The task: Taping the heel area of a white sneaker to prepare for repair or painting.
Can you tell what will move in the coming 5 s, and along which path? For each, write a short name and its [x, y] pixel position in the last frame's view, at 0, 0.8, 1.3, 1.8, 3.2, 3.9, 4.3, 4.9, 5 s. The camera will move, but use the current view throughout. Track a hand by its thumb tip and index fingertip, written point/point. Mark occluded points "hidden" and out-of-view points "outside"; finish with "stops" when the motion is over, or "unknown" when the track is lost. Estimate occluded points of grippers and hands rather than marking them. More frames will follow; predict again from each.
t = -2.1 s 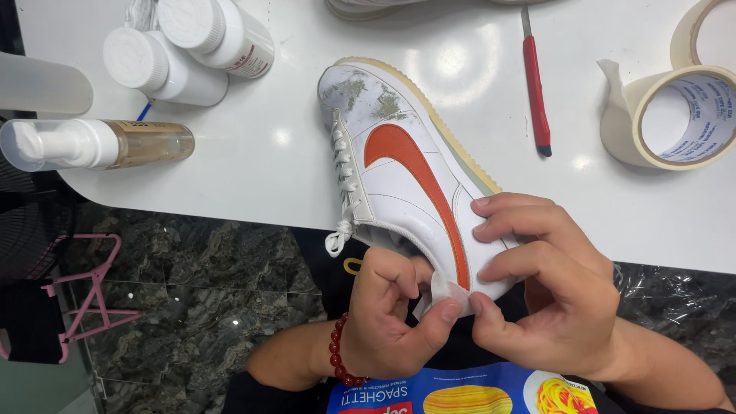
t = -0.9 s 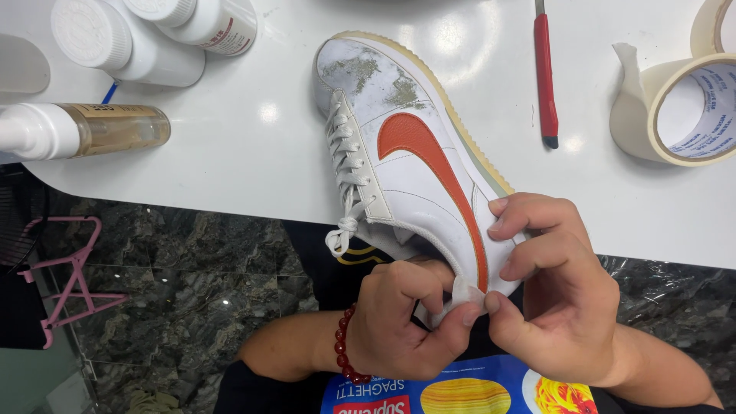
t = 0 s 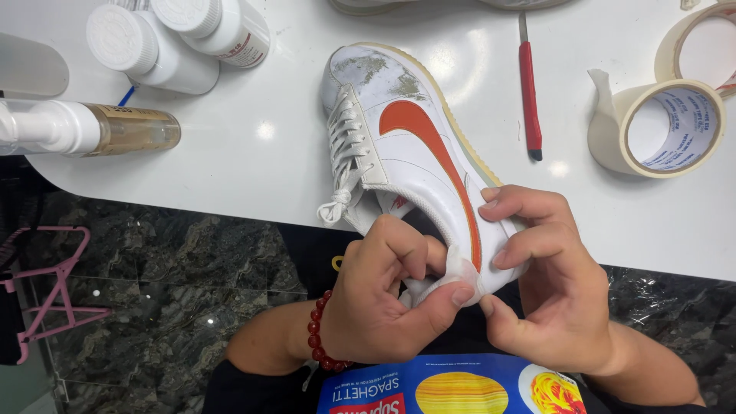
white sneaker with orange swoosh and taped heel: [416, 170] [413, 175] [413, 175] [410, 172] [401, 178] [402, 190] [405, 191] [406, 191] [414, 199]
left hand: [460, 292]/[416, 269] [433, 297]/[380, 254] [445, 303]/[390, 250] [447, 306]/[391, 254] [423, 298]/[364, 246] [417, 304]/[356, 253] [438, 304]/[366, 270] [421, 303]/[335, 252] [419, 315]/[323, 258]
right hand: [478, 303]/[502, 263] [470, 295]/[485, 248] [479, 286]/[495, 245] [480, 288]/[501, 247] [457, 289]/[478, 236] [458, 297]/[466, 239] [465, 283]/[477, 224] [456, 290]/[486, 225] [460, 298]/[500, 227]

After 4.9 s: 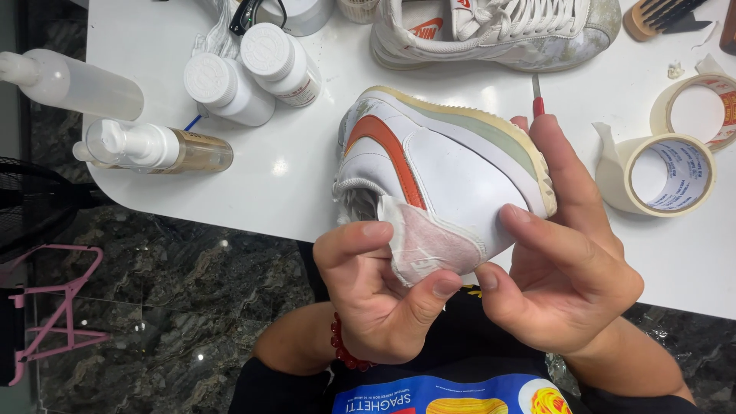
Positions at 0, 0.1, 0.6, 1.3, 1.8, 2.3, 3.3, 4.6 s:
white sneaker with orange swoosh and taped heel: [439, 182] [448, 185] [443, 196] [439, 192] [439, 190] [442, 188] [456, 187] [458, 177]
left hand: [446, 283]/[379, 228] [445, 291]/[372, 228] [459, 287]/[377, 236] [461, 278]/[388, 215] [446, 285]/[418, 224] [443, 280]/[417, 233] [456, 279]/[442, 223] [447, 251]/[435, 224]
right hand: [479, 266]/[506, 207] [483, 271]/[519, 205] [489, 266]/[526, 205] [468, 266]/[504, 214] [465, 268]/[501, 211] [465, 262]/[501, 207] [467, 251]/[526, 201] [469, 241]/[527, 179]

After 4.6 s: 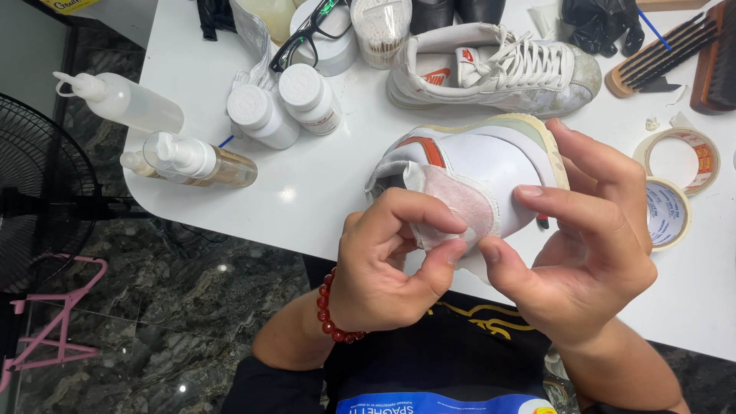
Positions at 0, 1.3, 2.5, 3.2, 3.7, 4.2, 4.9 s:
white sneaker with orange swoosh and taped heel: [469, 184] [490, 207] [479, 236] [491, 234] [457, 200] [458, 193] [469, 202]
left hand: [457, 249]/[448, 223] [465, 260]/[468, 195] [433, 273]/[448, 207] [438, 287]/[451, 198] [447, 256]/[450, 200] [444, 263]/[447, 203] [443, 274]/[458, 213]
right hand: [477, 239]/[527, 186] [556, 192]/[513, 156] [561, 289]/[518, 179] [586, 283]/[527, 180] [477, 249]/[497, 228] [472, 249]/[473, 260] [488, 261]/[484, 272]

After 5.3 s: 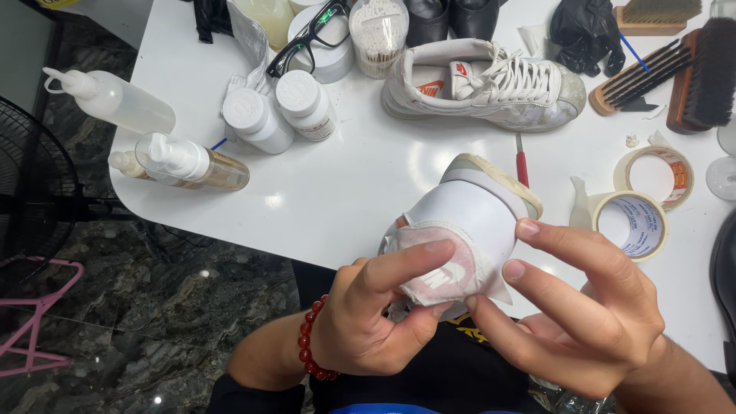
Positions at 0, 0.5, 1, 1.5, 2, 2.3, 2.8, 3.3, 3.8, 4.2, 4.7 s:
white sneaker with orange swoosh and taped heel: [460, 232] [466, 258] [465, 267] [460, 277] [450, 242] [451, 243] [453, 246] [445, 231] [441, 218] [442, 214] [445, 202]
left hand: [433, 302]/[436, 251] [443, 343]/[436, 274] [443, 351]/[450, 297] [442, 353]/[452, 306] [437, 314]/[423, 244] [435, 313]/[420, 248] [442, 318]/[430, 261] [414, 288]/[401, 218] [426, 274]/[394, 190] [432, 264]/[398, 178] [441, 253]/[404, 161]
right hand: [479, 277]/[475, 294] [499, 301]/[483, 324] [500, 305]/[484, 317] [524, 326]/[500, 307] [484, 287]/[493, 253] [488, 290]/[493, 258] [476, 291]/[498, 264] [466, 281]/[493, 245] [460, 271]/[490, 245] [465, 266]/[495, 235] [462, 261]/[482, 229]

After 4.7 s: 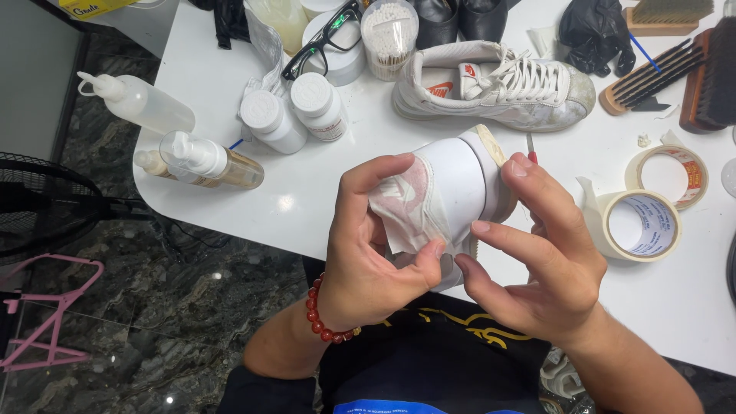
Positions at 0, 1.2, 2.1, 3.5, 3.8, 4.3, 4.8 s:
white sneaker with orange swoosh and taped heel: [444, 198] [444, 184] [453, 189] [475, 215] [471, 216] [473, 215] [453, 178]
left hand: [440, 247]/[404, 158] [440, 232]/[398, 133] [446, 237]/[412, 132] [444, 256]/[441, 156] [442, 257]/[420, 142] [449, 255]/[424, 161] [445, 236]/[434, 171]
right hand: [461, 256]/[479, 224] [473, 217]/[478, 182] [473, 219]/[497, 180] [498, 240]/[512, 175] [489, 249]/[509, 179] [495, 247]/[513, 180] [471, 221]/[488, 209]

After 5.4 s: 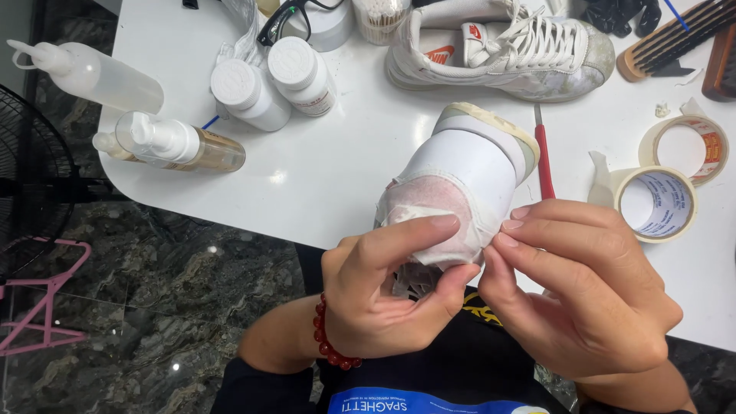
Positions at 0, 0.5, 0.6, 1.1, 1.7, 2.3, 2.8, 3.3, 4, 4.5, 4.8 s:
white sneaker with orange swoosh and taped heel: [457, 190] [448, 203] [451, 203] [455, 204] [458, 199] [466, 205] [462, 214] [450, 236] [483, 254] [503, 272] [505, 263]
left hand: [472, 269]/[439, 219] [473, 279]/[433, 258] [477, 281]/[440, 264] [473, 287]/[417, 260] [454, 283]/[421, 240] [456, 296]/[432, 255] [456, 289]/[440, 264] [444, 350]/[431, 298] [445, 333]/[426, 280] [466, 286]/[437, 245] [465, 263]/[448, 217]
right hand: [480, 246]/[505, 233] [482, 258]/[507, 241] [483, 261]/[510, 246] [484, 264]/[515, 252] [489, 272]/[499, 255] [503, 275]/[492, 272] [492, 282]/[491, 283] [467, 299]/[508, 287] [462, 320]/[491, 227] [515, 306]/[524, 218] [518, 306]/[545, 225]

